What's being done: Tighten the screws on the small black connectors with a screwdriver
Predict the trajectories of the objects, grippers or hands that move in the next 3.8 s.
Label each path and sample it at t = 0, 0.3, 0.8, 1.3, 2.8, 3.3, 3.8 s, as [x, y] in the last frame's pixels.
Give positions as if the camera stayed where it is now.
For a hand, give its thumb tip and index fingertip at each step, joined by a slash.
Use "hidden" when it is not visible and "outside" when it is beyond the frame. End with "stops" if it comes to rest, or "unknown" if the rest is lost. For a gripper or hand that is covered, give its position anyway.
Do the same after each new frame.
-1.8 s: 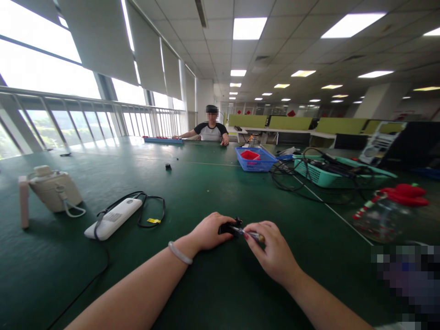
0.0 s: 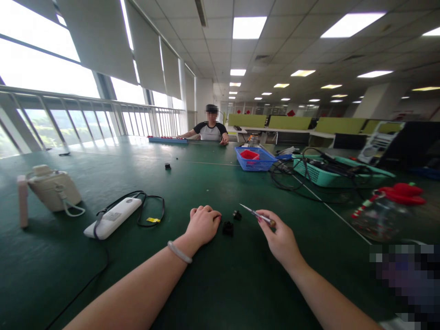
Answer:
black connector housing: [228, 228] [228, 228] [227, 226] [224, 226] [171, 303] [143, 289] [124, 307]
small black connector insert: [237, 215] [237, 215] [237, 215] [237, 215] [176, 329] [138, 298] [107, 296]
left hand: [220, 216]/[222, 216] [227, 219]/[224, 210] [233, 232]/[235, 219] [231, 231]/[229, 224] [179, 313]/[188, 304] [137, 303]/[151, 280] [103, 291]/[119, 269]
right hand: [259, 220]/[256, 215] [256, 222]/[251, 217] [260, 219]/[257, 217] [259, 221]/[254, 221] [269, 218]/[264, 220] [265, 219]/[260, 222] [262, 220]/[257, 221]

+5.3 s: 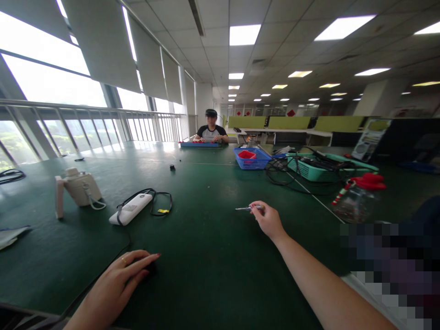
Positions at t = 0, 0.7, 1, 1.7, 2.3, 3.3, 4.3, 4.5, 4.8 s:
small screwdriver: [250, 208] [250, 208] [250, 208] [250, 208] [249, 209] [249, 209] [240, 218] stops
black connector housing: [151, 269] [154, 269] [154, 269] [156, 269] [156, 268] [254, 246] [227, 210] stops
left hand: [146, 269]/[157, 254] [138, 260]/[142, 244] [141, 264]/[144, 248] [144, 271]/[163, 253] [149, 273]/[164, 254] [251, 247]/[261, 241] [228, 213]/[231, 205] stops
right hand: [252, 206]/[249, 208] [252, 207]/[249, 209] [251, 207]/[249, 208] [251, 206]/[249, 208] [251, 207]/[248, 208] [251, 206]/[249, 207] [240, 220]/[235, 218] stops

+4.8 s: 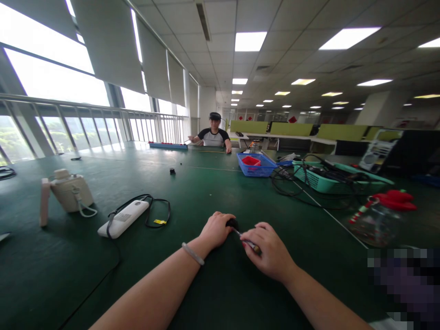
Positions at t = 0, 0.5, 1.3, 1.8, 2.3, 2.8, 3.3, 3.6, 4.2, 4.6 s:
right hand: [245, 243]/[240, 241] [247, 240]/[242, 239] [240, 252]/[236, 247] [241, 253]/[234, 245] [245, 243]/[237, 237] [246, 246]/[239, 243] [247, 243]/[240, 241] [248, 241]/[241, 239] [248, 243]/[241, 240] [250, 236]/[243, 232]

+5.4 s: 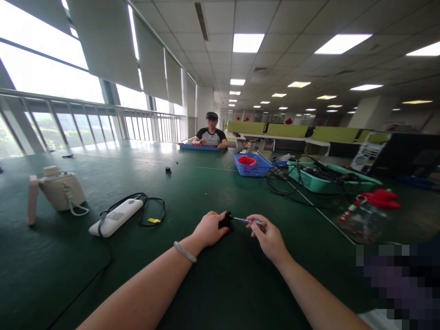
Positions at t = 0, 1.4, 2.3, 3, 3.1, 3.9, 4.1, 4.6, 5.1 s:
small screwdriver: [249, 221] [248, 227] [242, 234] [238, 237] [238, 236] [245, 227] [245, 226] [257, 217] [252, 220]
left hand: [229, 229]/[227, 212] [228, 233]/[230, 218] [230, 236]/[230, 219] [230, 235]/[231, 219] [231, 236]/[231, 219] [230, 232]/[232, 221] [230, 230]/[233, 218] [217, 217]/[222, 211] [217, 218]/[219, 221]
right hand: [251, 222]/[247, 220] [251, 227]/[247, 232] [241, 235]/[237, 235] [237, 239]/[234, 238] [237, 237]/[234, 236] [245, 225]/[242, 228] [247, 225]/[243, 228] [257, 219]/[252, 217] [251, 223]/[247, 219]

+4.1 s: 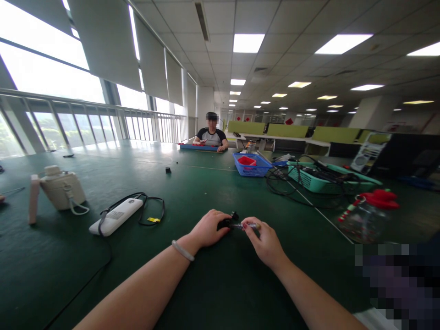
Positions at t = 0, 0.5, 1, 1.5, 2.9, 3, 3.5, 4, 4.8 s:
small screwdriver: [244, 225] [255, 217] [251, 220] stops
black connector housing: [224, 225] [225, 226] [225, 226] [223, 225] [147, 303] [142, 301] [136, 296] stops
small black connector insert: [234, 216] [234, 216] [234, 216] [234, 216] [157, 305] [153, 301] [123, 280] [123, 283] [123, 287]
left hand: [229, 230]/[232, 218] [216, 216]/[221, 210] [217, 218]/[218, 221] [228, 225]/[228, 222] [154, 310]/[165, 302] [146, 308]/[161, 293] [121, 278]/[134, 258] [135, 292]/[144, 271] [120, 293]/[132, 269]
right hand: [245, 225]/[242, 228] [255, 218]/[251, 216] [250, 222]/[246, 218] [249, 223]/[244, 219] [255, 220]/[251, 219] stops

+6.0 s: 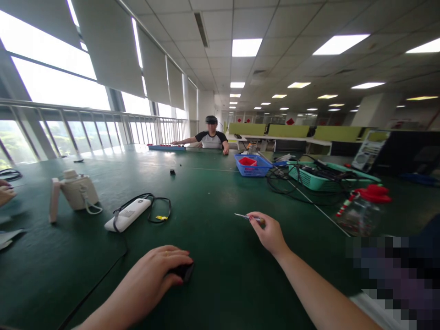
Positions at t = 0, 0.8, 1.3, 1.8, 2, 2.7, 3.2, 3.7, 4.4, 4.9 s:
small screwdriver: [250, 217] [245, 227] [242, 228] [242, 231] [241, 231] [238, 235] [236, 237] [238, 233] [238, 234] [238, 239]
black connector housing: [184, 271] [225, 219] stops
left hand: [177, 276]/[193, 261] [228, 224]/[230, 217] [228, 228]/[231, 215] [228, 229]/[233, 219] stops
right hand: [250, 218]/[246, 217] [242, 227]/[242, 231] [239, 228]/[238, 232] [238, 229]/[238, 234] [238, 229]/[237, 234] [234, 237]/[234, 238] [231, 241]/[232, 239] [235, 233]/[235, 236] [233, 234]/[231, 233] [232, 241]/[233, 243]

